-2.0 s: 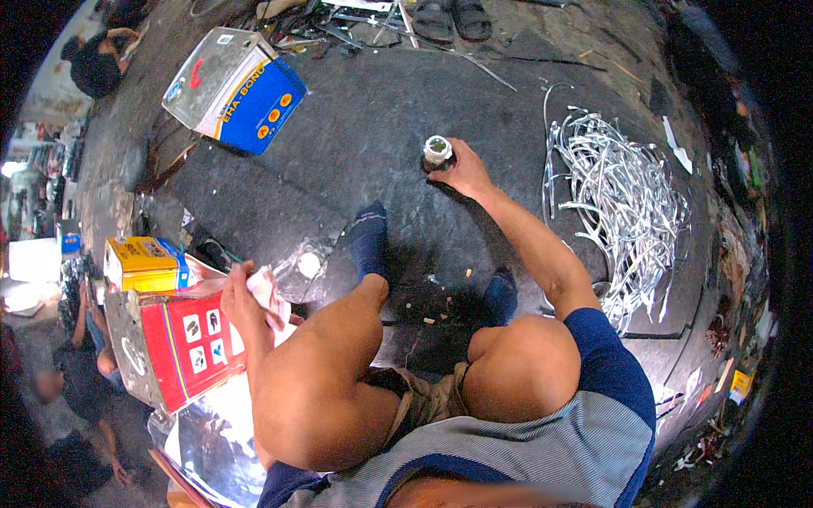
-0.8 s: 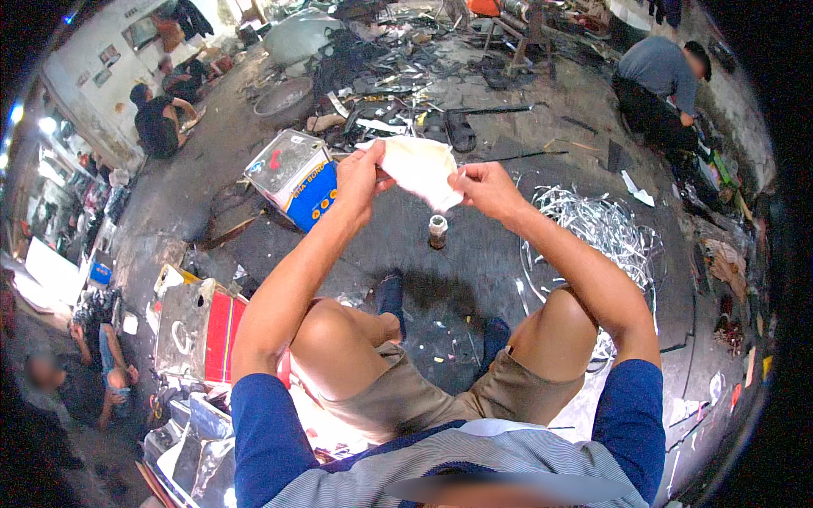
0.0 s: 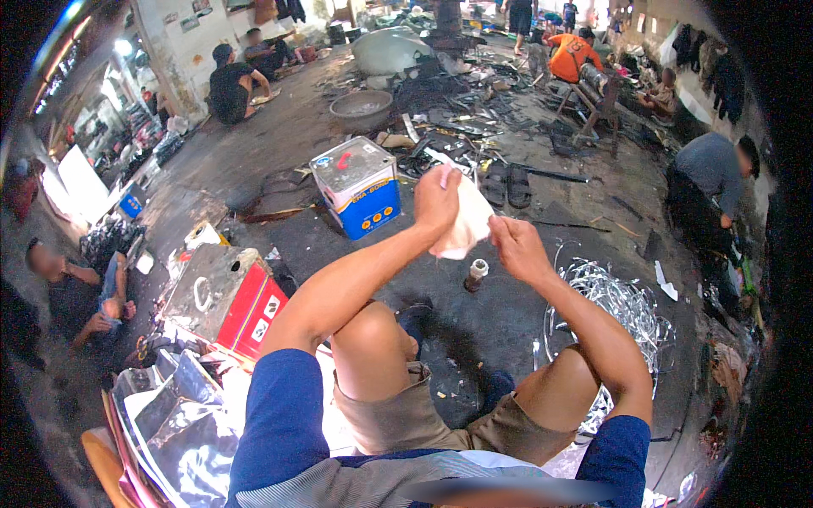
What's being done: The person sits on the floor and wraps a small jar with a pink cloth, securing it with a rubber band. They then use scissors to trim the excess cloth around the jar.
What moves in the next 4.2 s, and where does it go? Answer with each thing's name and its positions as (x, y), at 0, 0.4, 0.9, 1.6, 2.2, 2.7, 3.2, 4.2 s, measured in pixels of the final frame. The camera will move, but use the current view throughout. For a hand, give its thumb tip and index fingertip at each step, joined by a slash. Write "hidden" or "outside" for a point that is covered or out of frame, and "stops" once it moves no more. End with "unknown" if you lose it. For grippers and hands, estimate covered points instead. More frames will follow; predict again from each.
pink cloth: (464, 216) (455, 247) (420, 199) (464, 219) (467, 220) (459, 231) (480, 220) (443, 260)
left hand: (454, 170)/(452, 179) (469, 207)/(463, 216) (394, 156)/(404, 170) (447, 191)/(446, 206) (460, 205)/(461, 210) (475, 237)/(477, 226) (475, 267)/(475, 190) (445, 251)/(448, 241)
right hand: (492, 220)/(497, 244) (484, 232)/(493, 208) (482, 251)/(490, 258) (471, 236)/(469, 220) (498, 208)/(490, 212) (480, 214)/(476, 221) (479, 215)/(480, 233) (473, 254)/(494, 268)

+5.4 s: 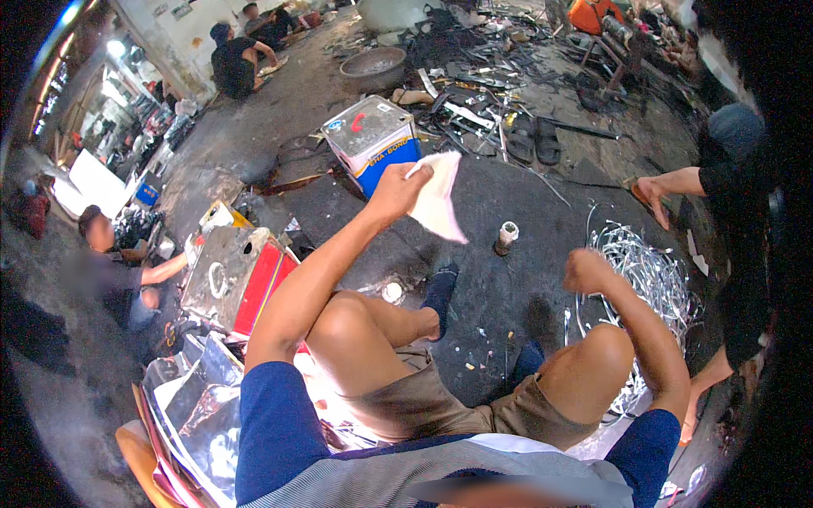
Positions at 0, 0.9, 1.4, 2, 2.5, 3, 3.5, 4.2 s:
pink cloth: (437, 197) (448, 166) (466, 172) (576, 13) (515, 229) (498, 197) (494, 140) (522, 177)
left hand: (428, 171)/(427, 184) (427, 151)/(438, 151) (445, 160)/(458, 165) (396, 122)/(440, 146) (519, 187)/(520, 153) (511, 154)/(532, 158) (467, 122)/(502, 122) (510, 173)/(512, 168)
right hand: (567, 282)/(575, 278) (487, 234)/(493, 162) (493, 184)/(489, 157) (536, 143)/(530, 131) (532, 204)/(525, 199) (497, 178)/(485, 129) (589, 137)/(593, 126) (533, 161)/(530, 163)

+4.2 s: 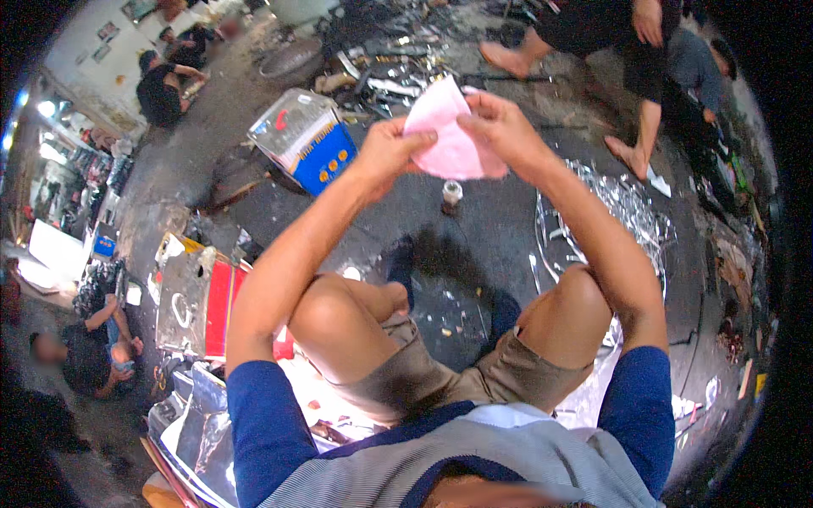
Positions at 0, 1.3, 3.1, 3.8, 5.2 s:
small glass jar: (451, 197) hidden (464, 208) (434, 205) hidden
pink cloth: (451, 133) (455, 196) (462, 200) (433, 195) (438, 206)
thin rubber band: hidden hidden (471, 197) (449, 193) hidden
left hand: (437, 132)/(439, 127) (440, 190)/(443, 191) (473, 199)/(464, 193) (448, 193)/(442, 189) (429, 198)/(431, 199)
right hand: (458, 115)/(457, 118) (456, 178)/(458, 187) (475, 196)/(470, 194) (454, 189)/(451, 193) (449, 194)/(447, 203)

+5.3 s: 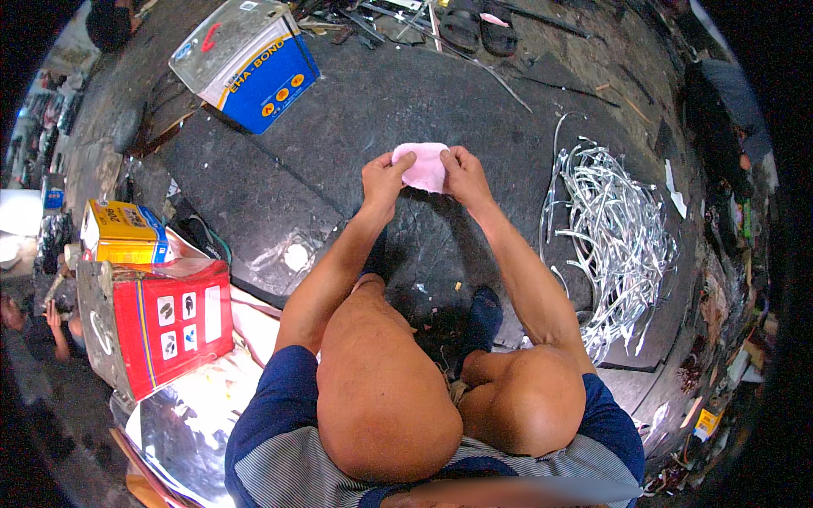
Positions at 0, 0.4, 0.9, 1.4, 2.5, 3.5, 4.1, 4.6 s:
small glass jar: hidden hidden hidden hidden (433, 172) (364, 200) (373, 195) (302, 171)
pink cloth: (422, 165) (426, 168) (423, 165) (434, 164) (434, 160) (353, 174) (366, 161) (300, 102)
thin rubber band: hidden hidden hidden hidden (451, 159) hidden (441, 134) (572, 33)
left hand: (412, 155)/(414, 155) (414, 155)/(417, 154) (408, 154)/(412, 152) (422, 143)/(412, 125) (451, 166)/(443, 154) (371, 172)/(367, 168) (392, 173)/(393, 160) (329, 136)/(335, 118)
right hand: (440, 152)/(437, 160) (445, 152)/(438, 162) (443, 151)/(438, 160) (459, 148)/(443, 156) (465, 153)/(448, 158) (429, 197)/(420, 179) (445, 135)/(447, 132) (579, 32)/(582, 35)

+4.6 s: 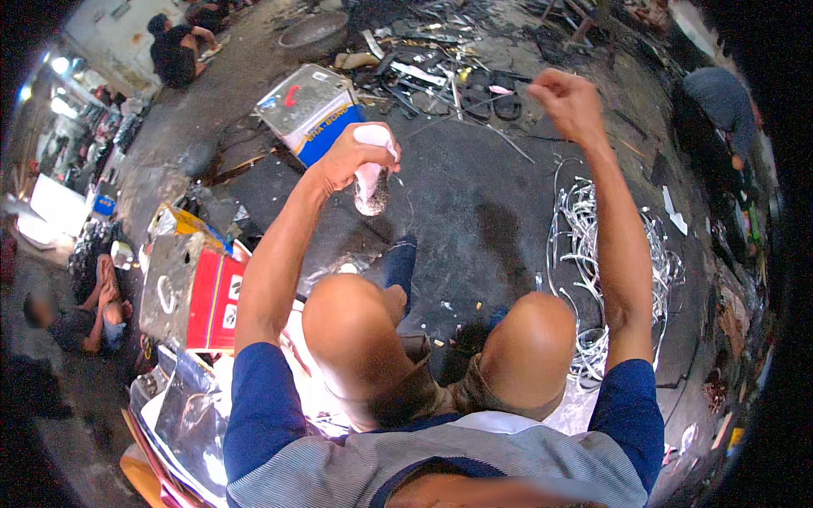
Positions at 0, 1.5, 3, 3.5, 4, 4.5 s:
small glass jar: (371, 184) (434, 193) (460, 181) (452, 168) (458, 221) (482, 217)
pink cloth: (372, 144) (437, 170) (473, 163) (463, 147) (495, 218) (498, 205)
thin rubber band: (530, 91) (510, 133) (478, 175) (477, 168) (493, 199) (498, 179)
left hand: (388, 164)/(392, 155) (459, 184)/(458, 173) (483, 189)/(468, 166) (466, 159)/(451, 147) (486, 231)/(483, 214) (509, 234)/(503, 207)
right hand: (532, 90)/(538, 91) (524, 136)/(520, 141) (473, 170)/(485, 180) (480, 174)/(487, 175) (495, 186)/(508, 184) (499, 178)/(510, 178)

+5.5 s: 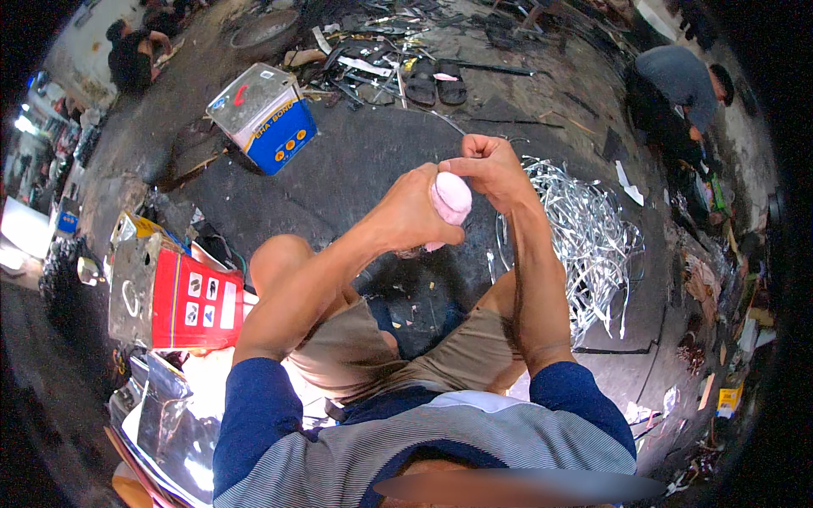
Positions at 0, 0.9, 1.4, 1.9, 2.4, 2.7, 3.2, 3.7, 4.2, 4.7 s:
small glass jar: (429, 224) (401, 171) (373, 158) (386, 162) (405, 163) (389, 167) (402, 183) (384, 177) (420, 216) (429, 217)
pink cloth: (450, 197) (408, 152) (378, 131) (393, 139) (415, 147) (396, 145) (411, 168) (392, 143) (441, 209) (445, 204)
thin rubber band: (440, 177) (425, 164) (413, 166) (409, 152) (420, 161) (431, 139) (454, 122) (421, 160) (434, 190) (436, 173)
left hand: (457, 231)/(450, 195) (424, 169)/(406, 154) (398, 145)/(383, 135) (414, 152)/(391, 142) (438, 163)/(412, 147) (417, 165)/(404, 147) (427, 191)/(428, 118) (413, 165)/(401, 149) (434, 223)/(436, 197) (457, 233)/(453, 185)
right hand: (443, 165)/(472, 165) (441, 164)/(435, 161) (416, 192)/(418, 197) (416, 157)/(421, 151) (409, 165)/(420, 145) (452, 150)/(450, 152) (471, 134)/(474, 135) (436, 169)/(436, 165) (436, 182)/(450, 176) (440, 169)/(452, 165)

